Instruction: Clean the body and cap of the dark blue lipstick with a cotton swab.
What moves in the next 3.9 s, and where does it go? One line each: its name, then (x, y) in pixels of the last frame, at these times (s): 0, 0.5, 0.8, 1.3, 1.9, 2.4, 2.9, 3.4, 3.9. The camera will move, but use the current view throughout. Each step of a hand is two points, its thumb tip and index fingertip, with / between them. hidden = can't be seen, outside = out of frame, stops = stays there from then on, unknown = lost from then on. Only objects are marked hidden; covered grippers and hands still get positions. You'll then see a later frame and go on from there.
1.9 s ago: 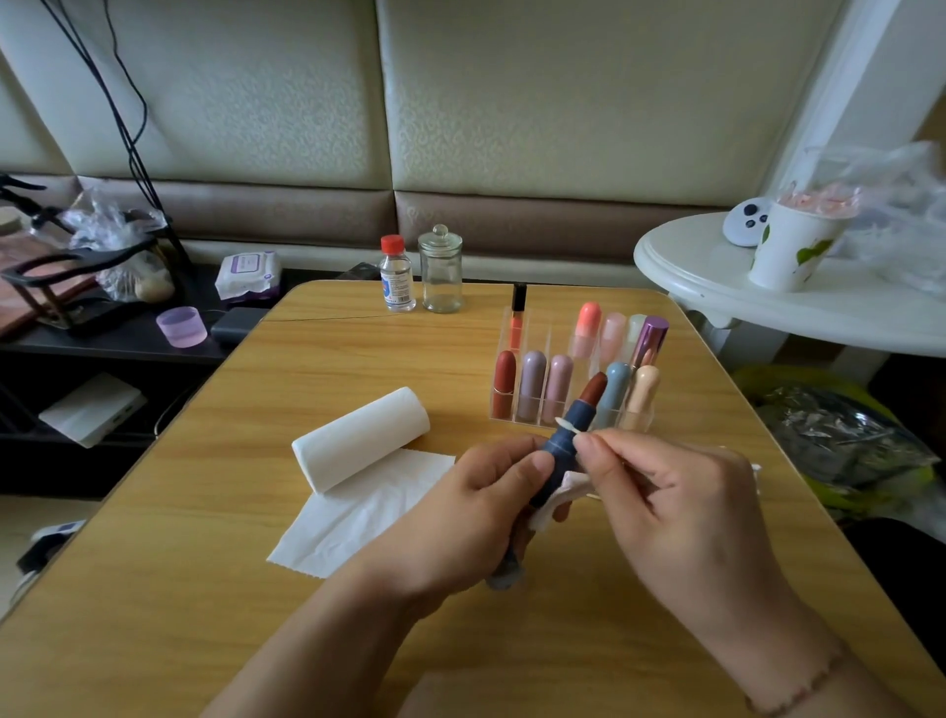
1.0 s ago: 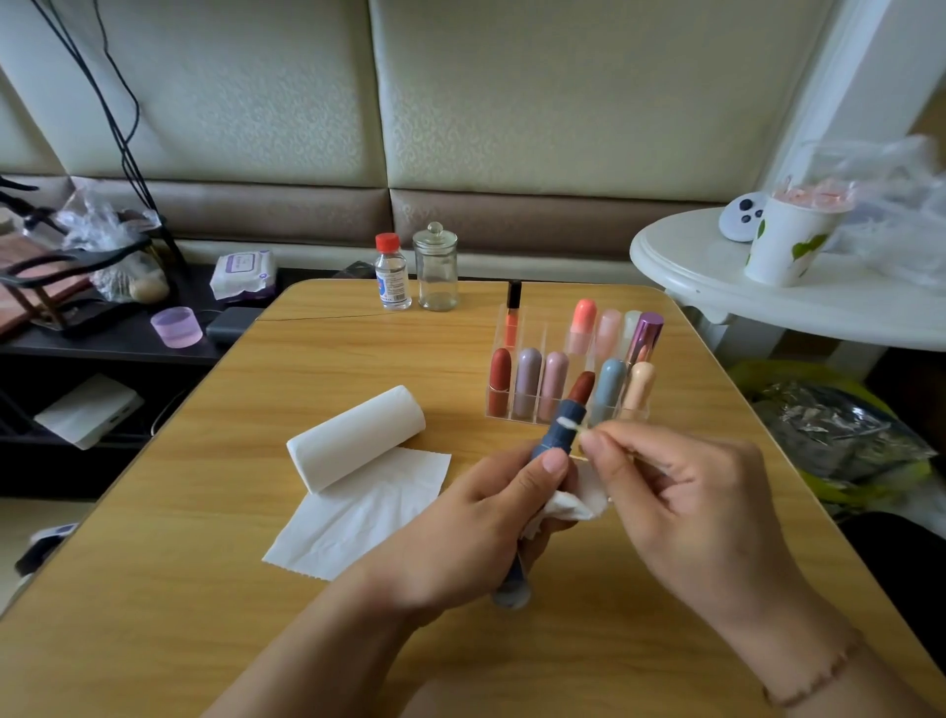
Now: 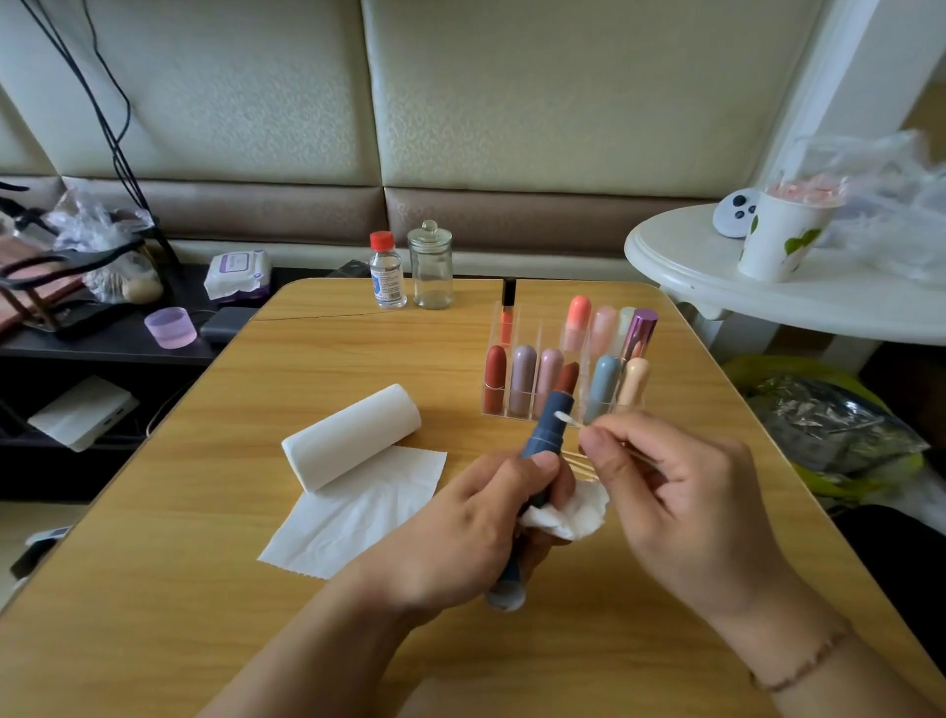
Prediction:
dark blue lipstick: (548, 428) (549, 432) (544, 423) (566, 418) (540, 420) (559, 436) (529, 413) (391, 373) (472, 386)
dark blue lipstick cap: (507, 586) (506, 588) (505, 581) (512, 576) (507, 558) (514, 571) (502, 547) (432, 463) (492, 514)
small stained white tissue: (573, 512) (571, 524) (569, 515) (571, 509) (549, 500) (567, 517) (542, 479) (518, 520) (526, 536)
wooden cotton swab: (606, 440) (608, 444) (611, 436) (620, 440) (615, 437) (613, 432) (602, 462) (574, 501) (531, 537)
left hand: (554, 455)/(554, 514) (552, 465)/(553, 524) (544, 453)/(550, 513) (568, 446)/(579, 488) (519, 437)/(545, 493) (532, 433)/(554, 511) (499, 410)/(540, 488) (402, 392)/(423, 402) (462, 401)/(505, 429)
right hand: (594, 427)/(581, 446) (590, 435)/(588, 471) (598, 435)/(582, 471) (560, 444)/(542, 420) (603, 430)/(588, 473) (588, 427)/(582, 468) (560, 462)/(581, 516) (519, 505)/(541, 530) (469, 548)/(471, 480)

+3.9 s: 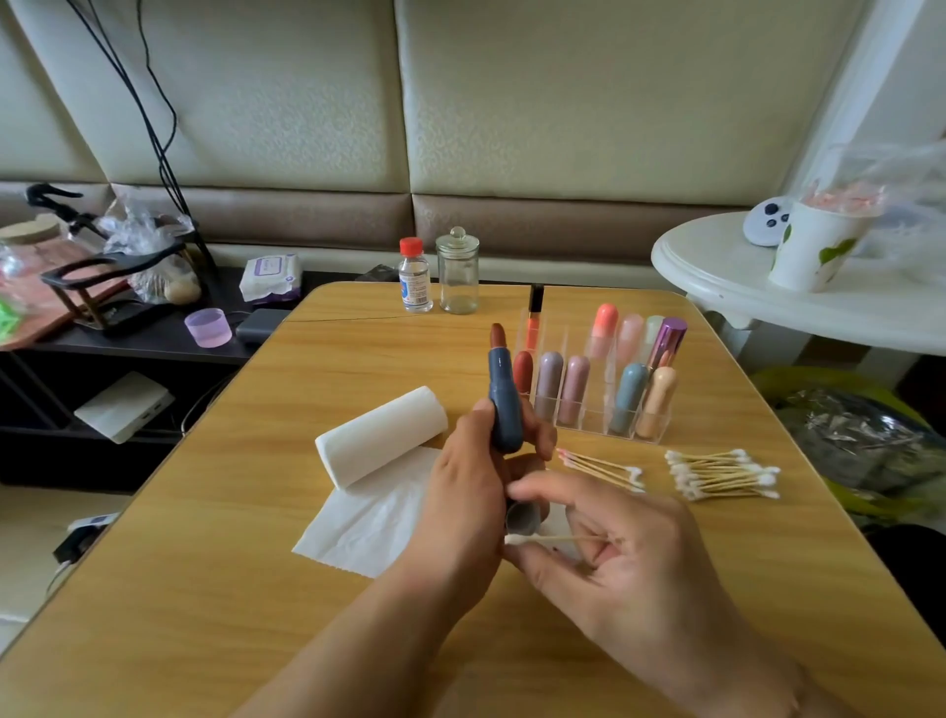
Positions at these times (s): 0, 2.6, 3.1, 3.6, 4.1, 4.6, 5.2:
dark blue lipstick cap: (520, 515) (563, 464) (569, 467) (575, 473) stops
wooden cotton swab: (562, 537) (606, 464) (606, 451) (616, 471) (620, 458) (616, 439) (642, 457)
left hand: (491, 404)/(534, 432) (549, 431)/(551, 456) (554, 444)/(543, 449) (557, 451)/(540, 449) (566, 483)/(551, 439) (579, 477)/(548, 435) (563, 486)/(527, 443)
right hand: (501, 546)/(503, 480) (642, 496)/(631, 505) (638, 448)/(624, 450) (663, 467)/(639, 468) (636, 455)/(618, 461) (673, 431)/(636, 430) (680, 462)/(662, 447)

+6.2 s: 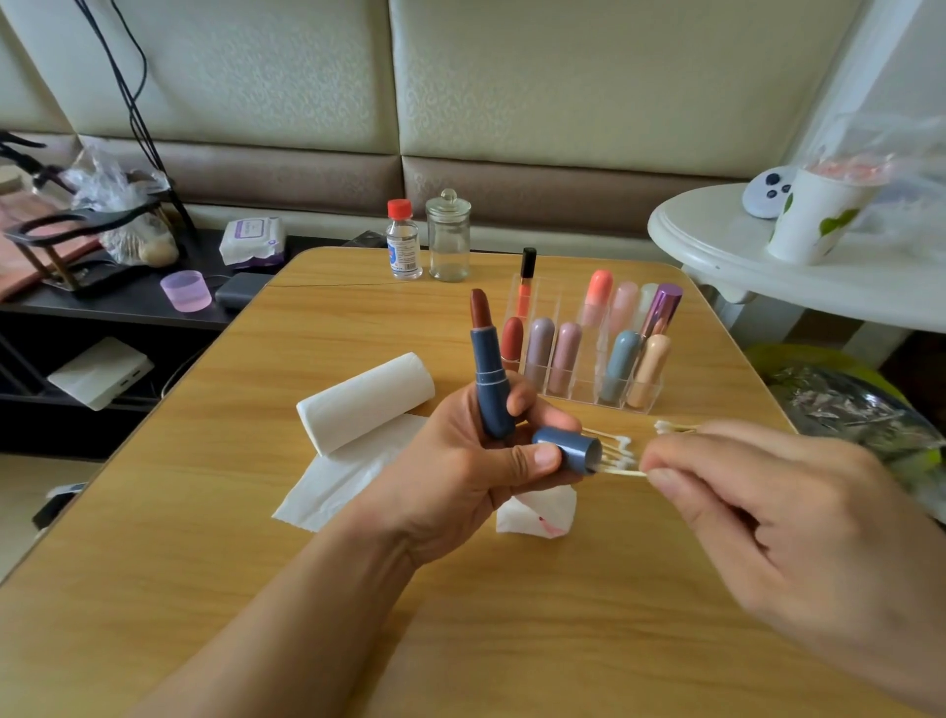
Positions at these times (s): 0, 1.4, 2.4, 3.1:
dark blue lipstick: (489, 367) (512, 376) (493, 366) (478, 364)
dark blue lipstick cap: (569, 450) (555, 440) (538, 420) (525, 408)
wooden cotton swab: (641, 474) (593, 408) (586, 386) (616, 362)
left hand: (556, 461)/(527, 415) (570, 431)/(554, 417) (553, 414)/(574, 397) (539, 405)/(537, 395)
right hand: (662, 472)/(637, 470) (634, 385)/(620, 398) (601, 380)/(589, 391) (625, 357)/(608, 369)

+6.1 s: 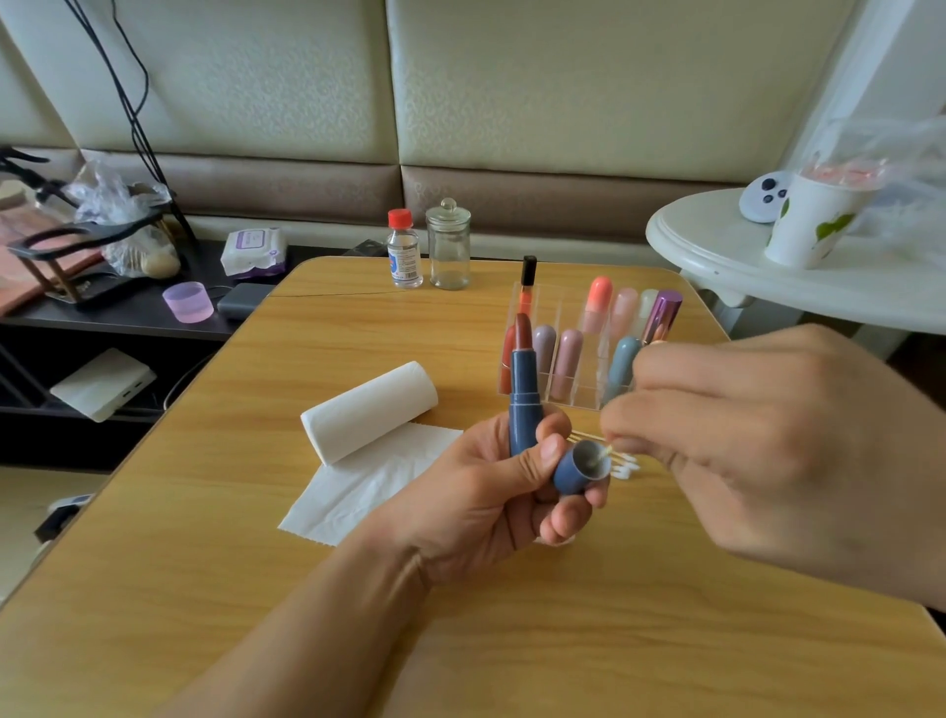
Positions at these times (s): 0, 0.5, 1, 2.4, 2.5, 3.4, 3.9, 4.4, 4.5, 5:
dark blue lipstick: (525, 389) (532, 395) (532, 396) (503, 384) (496, 380) (512, 387) (518, 391) (534, 402) (538, 405) (516, 396)
dark blue lipstick cap: (581, 466) (589, 479) (593, 485) (586, 456) (583, 452) (592, 467) (592, 472) (599, 478) (603, 484) (587, 468)
wooden cotton swab: hidden hidden (626, 486) (628, 458) (620, 464) (640, 470) (637, 477) (630, 461) (628, 465) (654, 466)
left hand: (577, 441)/(560, 449) (582, 451)/(558, 452) (594, 466)/(555, 452) (573, 469)/(536, 435) (574, 468)/(528, 428) (585, 491)/(531, 442) (581, 496)/(534, 446) (595, 505)/(553, 457) (603, 504)/(572, 459) (593, 497)/(537, 444)

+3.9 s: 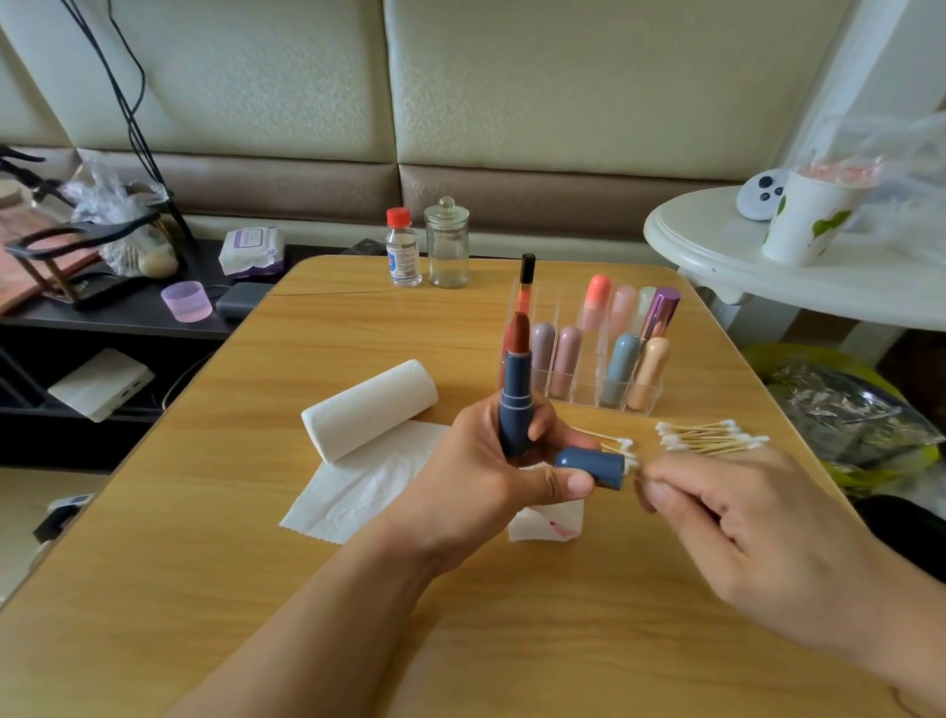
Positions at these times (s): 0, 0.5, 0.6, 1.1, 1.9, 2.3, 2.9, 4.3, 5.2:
dark blue lipstick: (517, 388) (533, 399) (537, 402) (515, 393) (529, 397) (541, 407) (536, 404) (451, 353) (470, 363)
dark blue lipstick cap: (591, 468) (598, 474) (602, 480) (586, 464) (600, 468) (609, 480) (599, 475) (525, 392) (536, 415)
wooden cotton swab: (636, 472) (629, 456) (627, 461) (653, 461) (664, 470) (663, 476) (696, 469) hidden hidden
left hand: (581, 492)/(533, 443) (594, 501)/(553, 453) (602, 500)/(572, 455) (592, 493)/(536, 441) (598, 501)/(539, 448) (616, 514)/(570, 465) (608, 505)/(574, 460) (538, 419)/(485, 401) (553, 437)/(498, 409)
right hand: (648, 480)/(657, 524) (620, 449)/(609, 457) (614, 452)/(603, 454) (680, 447)/(652, 440) (694, 443)/(662, 465) (720, 461)/(671, 473) (732, 432)/(688, 465) (673, 421)/(672, 428) (711, 415)/(702, 422)

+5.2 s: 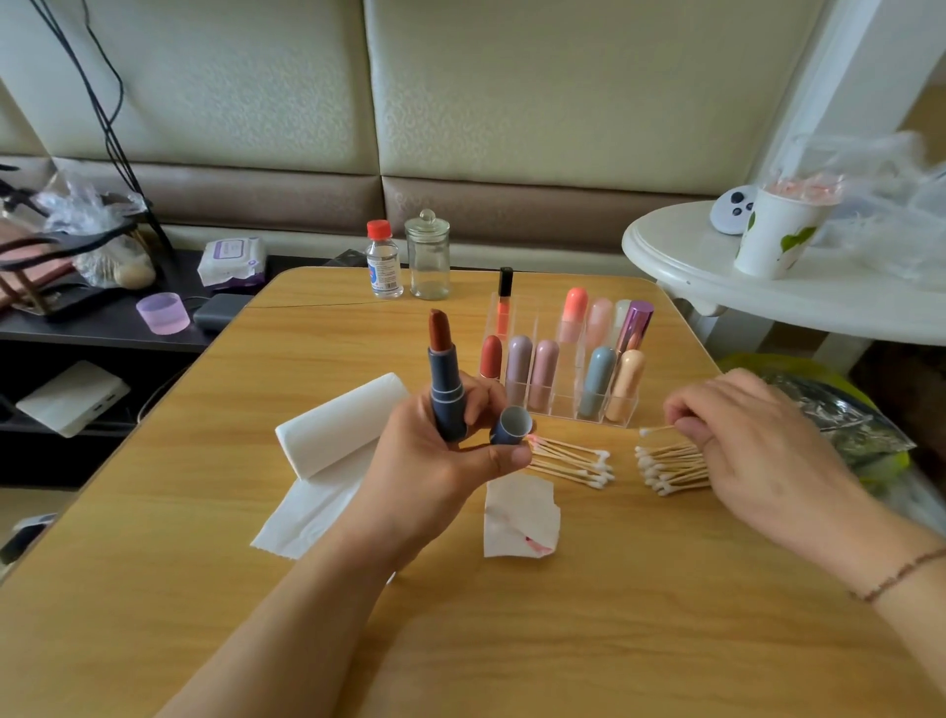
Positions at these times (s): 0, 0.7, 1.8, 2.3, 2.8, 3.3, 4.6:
dark blue lipstick: (445, 378) (470, 391) (483, 398) (471, 401) (480, 402) (477, 397) (485, 402)
dark blue lipstick cap: (511, 429) (538, 449) (542, 454) (537, 448) (538, 454) (552, 460) (560, 476)
wooden cotton swab: (673, 426) (568, 460) (552, 458) (547, 451) (566, 441) (586, 430) (576, 484)
left hand: (528, 451)/(473, 423) (549, 474)/(494, 439) (558, 490)/(502, 448) (560, 475)/(498, 441) (561, 486)/(500, 448) (574, 490)/(521, 449) (573, 507)/(522, 452)
right hand: (685, 426)/(677, 433) (562, 484)/(557, 462) (566, 448)/(569, 456) (575, 446)/(583, 466) (579, 454)/(571, 468) (630, 409)/(619, 429) (609, 472)/(613, 472)

